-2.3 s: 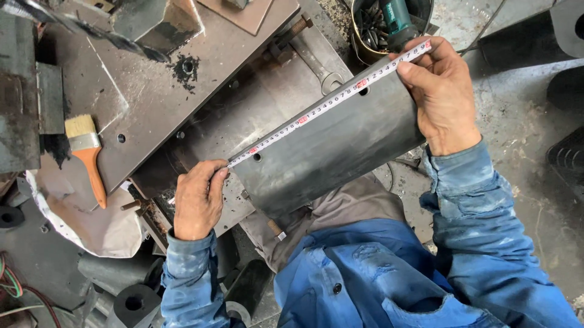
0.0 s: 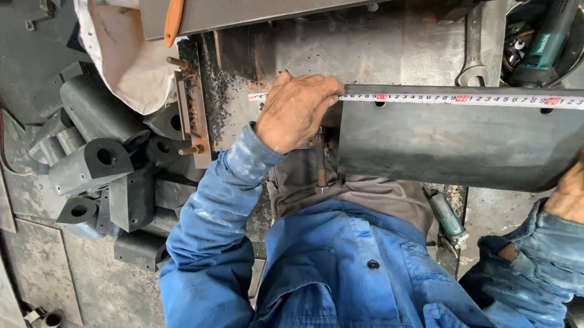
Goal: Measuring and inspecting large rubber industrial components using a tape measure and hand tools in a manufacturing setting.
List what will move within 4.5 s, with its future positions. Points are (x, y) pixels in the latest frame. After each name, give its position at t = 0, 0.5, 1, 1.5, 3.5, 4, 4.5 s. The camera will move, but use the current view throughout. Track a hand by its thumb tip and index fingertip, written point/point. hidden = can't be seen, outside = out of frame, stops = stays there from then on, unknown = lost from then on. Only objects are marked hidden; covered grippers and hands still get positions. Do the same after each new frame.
white tape measure strip: (429, 98) (426, 97) (435, 91) (462, 94) (399, 97) (228, 106) (226, 89)
left hand: (334, 100)/(338, 95) (333, 99)/(338, 95) (332, 100)/(337, 90) (343, 96)/(347, 89) (308, 122)/(312, 113) (257, 186)/(260, 184) (251, 154)/(252, 153)

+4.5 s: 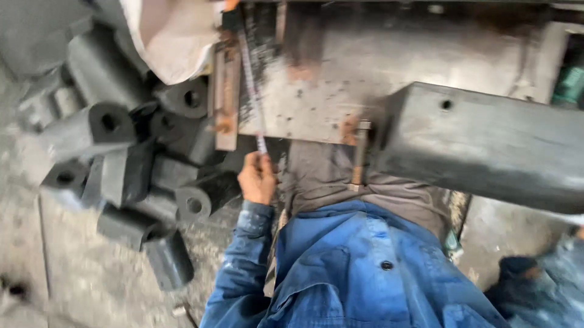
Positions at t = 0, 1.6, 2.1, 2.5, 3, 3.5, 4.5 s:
white tape measure strip: (253, 91) (325, 84) stops
large black rubber block with holes: hidden outside (557, 131) stops
teal corded die grinder: (570, 87) hidden hidden hidden outside outside (567, 42)
left hand: (264, 157)/(265, 156) (566, 162)/outside outside unknown

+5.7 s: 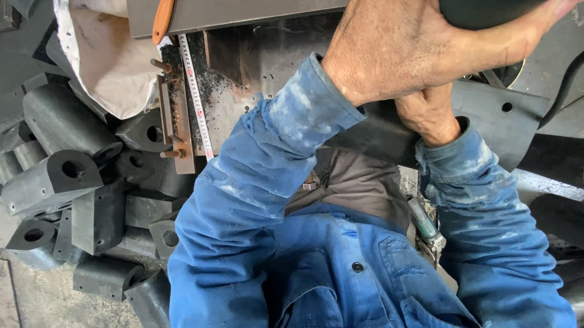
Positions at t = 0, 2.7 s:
teal corded die grinder: (474, 23) outside
right hand: (388, 77)/(393, 59) (530, 103)/(546, 90)

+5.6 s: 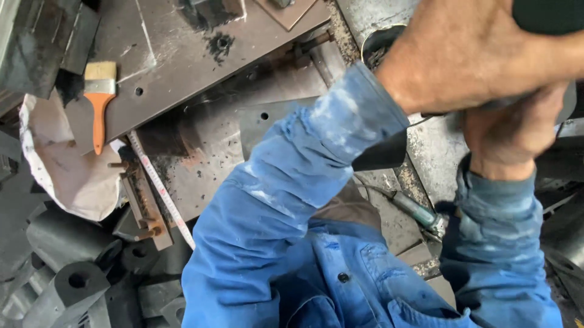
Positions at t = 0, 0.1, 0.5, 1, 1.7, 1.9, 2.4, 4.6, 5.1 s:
large black rubber block with holes: (319, 137) (319, 137) (319, 137) (385, 140) (385, 144) (389, 141) (386, 137) hidden hidden
teal corded die grinder: (538, 41) (566, 50) (549, 73) (433, 97) (396, 88) (402, 85) (397, 77) stops
rusty metal jig with handle and two pins: (143, 200) (143, 200) (143, 200) (143, 200) (143, 200) (143, 200) (143, 200) (125, 210) (86, 278)
right hand: (552, 97)/(551, 27) (579, 106)/(554, 42) (564, 111)/(536, 79) (443, 91)/(435, 100) (391, 87)/(405, 94) (404, 86)/(414, 89) (480, 119)/(456, 107) unknown

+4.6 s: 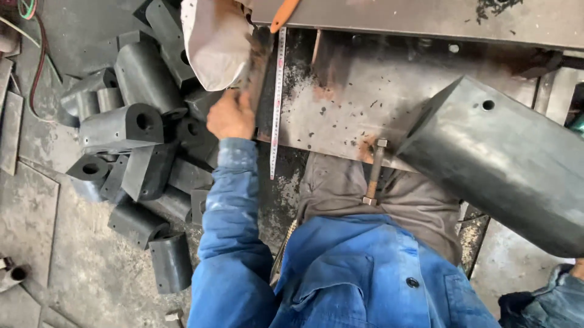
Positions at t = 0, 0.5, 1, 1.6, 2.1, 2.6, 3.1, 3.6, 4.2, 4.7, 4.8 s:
large black rubber block with holes: hidden hidden (561, 152) (540, 160) (541, 167) (522, 175) outside outside (504, 177) (516, 158) (489, 179)
rusty metal jig with handle and two pins: (254, 77) (202, 114) (420, 19) outside outside outside outside outside outside outside outside
left hand: (245, 94)/(237, 93) (183, 113)/(186, 115) (340, 53)/(326, 33) outside outside outside outside outside (567, 147)/(574, 130) (573, 146)/(554, 139) (567, 137)/(548, 137)

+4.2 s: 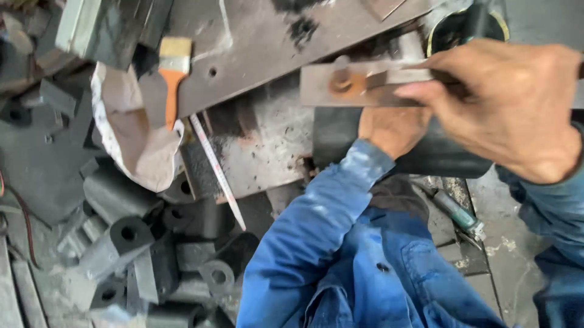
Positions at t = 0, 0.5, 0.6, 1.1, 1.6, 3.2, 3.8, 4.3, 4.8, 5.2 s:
large black rubber block with holes: (406, 144) (407, 122) (401, 147) (404, 140) (409, 143) (393, 153) (382, 145) (365, 157) outside outside
rusty metal jig with handle and two pins: (411, 84) (394, 57) (395, 94) (395, 91) (386, 96) (410, 57) (455, 48) (347, 128) (164, 266) (163, 232)
left hand: (428, 102)/(425, 87) (434, 97)/(422, 96) (428, 91)/(419, 95) (431, 105)/(433, 84) (426, 104)/(426, 80) (456, 130)/(442, 118) (461, 139)/(443, 123) (435, 134)/(423, 111) (295, 300)/(232, 251) (205, 267)/(194, 246)
right hand: (406, 95)/(431, 69) (406, 61)/(420, 48) (393, 107)/(419, 89) (409, 113)/(420, 94) (386, 102)/(406, 81) (401, 70)/(429, 40) (466, 63)/(467, 42) unknown

